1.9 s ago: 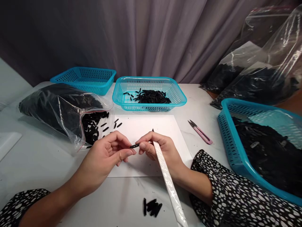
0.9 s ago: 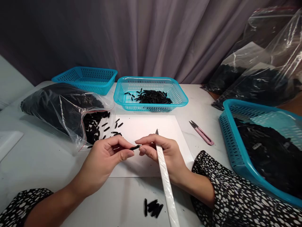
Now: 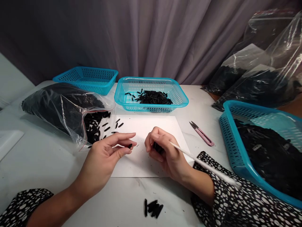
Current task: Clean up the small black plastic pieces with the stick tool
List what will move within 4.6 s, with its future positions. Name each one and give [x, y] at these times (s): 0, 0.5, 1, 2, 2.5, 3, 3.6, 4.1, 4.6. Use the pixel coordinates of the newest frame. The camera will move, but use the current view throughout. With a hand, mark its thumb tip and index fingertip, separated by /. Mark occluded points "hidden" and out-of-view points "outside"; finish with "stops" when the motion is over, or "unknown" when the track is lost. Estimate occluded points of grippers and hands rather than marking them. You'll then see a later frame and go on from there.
white wrapped stick tool with blade tip: [198, 161] [169, 181] [176, 178] [168, 181] [172, 181] [171, 181] [159, 184] [155, 185] [181, 176]
small black plastic piece: [130, 146] [135, 145] [137, 145] hidden hidden hidden hidden hidden hidden
left hand: [132, 146]/[135, 134] [135, 148]/[134, 134] [116, 139]/[124, 139] [135, 144]/[128, 146] [134, 141]/[127, 146] [135, 143]/[131, 154] [137, 148]/[134, 158] [138, 150]/[135, 161] [136, 147]/[131, 158]
right hand: [151, 133]/[153, 145] [138, 147]/[132, 139] [140, 141]/[140, 148] [133, 150]/[130, 144] [136, 148]/[135, 148] [137, 148]/[136, 150] [139, 151]/[135, 152] [144, 155]/[139, 163] [142, 137]/[142, 149]

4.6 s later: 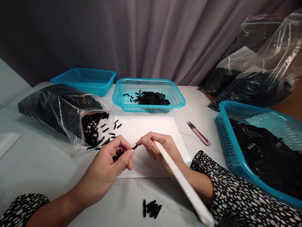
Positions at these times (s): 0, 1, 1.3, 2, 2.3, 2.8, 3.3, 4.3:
white wrapped stick tool with blade tip: [179, 176] [177, 170] [177, 175] [177, 176] [182, 163] [187, 166] [187, 159] [172, 180]
small black plastic piece: hidden hidden hidden [133, 151] [135, 144] [136, 145] [142, 144] hidden
left hand: [134, 148]/[129, 159] [132, 147]/[127, 156] [135, 150]/[134, 152] [135, 147]/[134, 133] [130, 144]/[130, 129] [133, 143]/[133, 138] [130, 144]/[131, 145] [126, 141]/[129, 142]
right hand: [140, 138]/[140, 149] [138, 142]/[137, 140] [137, 143]/[141, 150] [133, 147]/[136, 155] [137, 140]/[136, 145] [139, 141]/[136, 143] [145, 137]/[144, 142] [135, 148]/[135, 150]

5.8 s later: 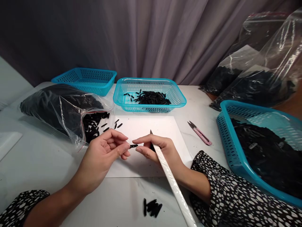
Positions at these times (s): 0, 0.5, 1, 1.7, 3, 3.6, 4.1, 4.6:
white wrapped stick tool with blade tip: [171, 180] [189, 175] [189, 174] [166, 182] [164, 183] [190, 161] [165, 184] [177, 183]
small black plastic piece: hidden hidden hidden hidden hidden [124, 145] [130, 149] [133, 147]
left hand: [131, 142]/[127, 140] [111, 141]/[117, 140] [117, 134]/[118, 141] [127, 146]/[130, 151] [130, 148]/[131, 151] [126, 137]/[129, 129] [120, 136]/[125, 129] [110, 147]/[113, 148]
right hand: [136, 149]/[132, 145] [139, 141]/[142, 150] [138, 143]/[138, 147] [138, 148]/[137, 152] [138, 148]/[138, 153] [145, 134]/[148, 145] [135, 148]/[130, 150] [137, 144]/[141, 152]

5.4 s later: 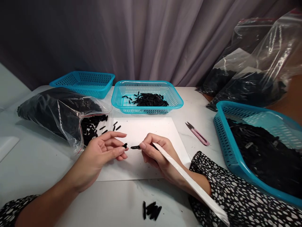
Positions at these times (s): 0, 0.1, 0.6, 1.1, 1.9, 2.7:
white wrapped stick tool with blade tip: [187, 178] [187, 177] [190, 171] [180, 172] [179, 178] [183, 198]
small black plastic piece: [125, 146] [126, 146] [124, 147] [129, 149] [133, 146] [136, 207]
small black plastic piece: hidden hidden hidden [127, 155] [126, 149] [125, 148]
left hand: [127, 146]/[126, 141] [128, 147]/[128, 143] [129, 149]/[126, 148] [130, 149]/[131, 139] [124, 143]/[125, 135] [122, 143]/[118, 136]
right hand: [138, 143]/[145, 153] [138, 143]/[146, 153] [141, 143]/[147, 153] [138, 144]/[137, 147] [136, 144]/[134, 149] [137, 202]/[133, 204]

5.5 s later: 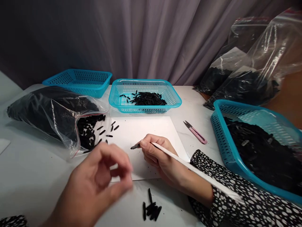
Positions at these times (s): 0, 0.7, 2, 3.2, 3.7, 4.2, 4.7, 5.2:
white wrapped stick tool with blade tip: [192, 168] [193, 114] [181, 212] [177, 205] [186, 203] [182, 206] [181, 207] [168, 207]
small black plastic piece: hidden [122, 157] [124, 162] [127, 156] [126, 158] [128, 159] [129, 161] [132, 160]
right hand: [139, 141]/[145, 153] [161, 80]/[148, 96] [132, 177]/[132, 178] [151, 176]/[133, 155] [163, 183]/[139, 156] [141, 173]/[138, 178] [138, 171]/[136, 177] [142, 167]/[137, 176]

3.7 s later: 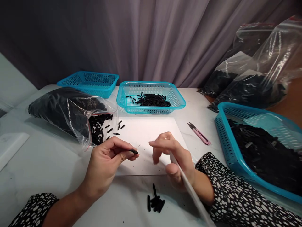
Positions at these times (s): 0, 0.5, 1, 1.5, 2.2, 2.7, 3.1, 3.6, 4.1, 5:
white wrapped stick tool with blade tip: [188, 185] [185, 191] [184, 192] [173, 193] [161, 183] [168, 178] [170, 178] [171, 164] [158, 176] [170, 177]
small black plastic piece: hidden hidden hidden hidden hidden hidden hidden [126, 141] [135, 146] [140, 146]
left hand: [136, 149]/[131, 150] [136, 150]/[133, 150] [136, 151]/[134, 151] [136, 154]/[135, 154] [137, 149]/[132, 151] [120, 143]/[120, 142] [114, 143]/[114, 146] [124, 141]/[126, 144] [133, 147]/[130, 132] [115, 144]/[113, 149]
right hand: [168, 170]/[147, 149] [148, 164]/[146, 168] [145, 162]/[144, 167] [149, 159]/[144, 167] [137, 153]/[132, 148] [140, 149]/[137, 147] [140, 149]/[138, 147] [142, 139]/[142, 141] [137, 147]/[134, 144] [142, 144]/[143, 148]

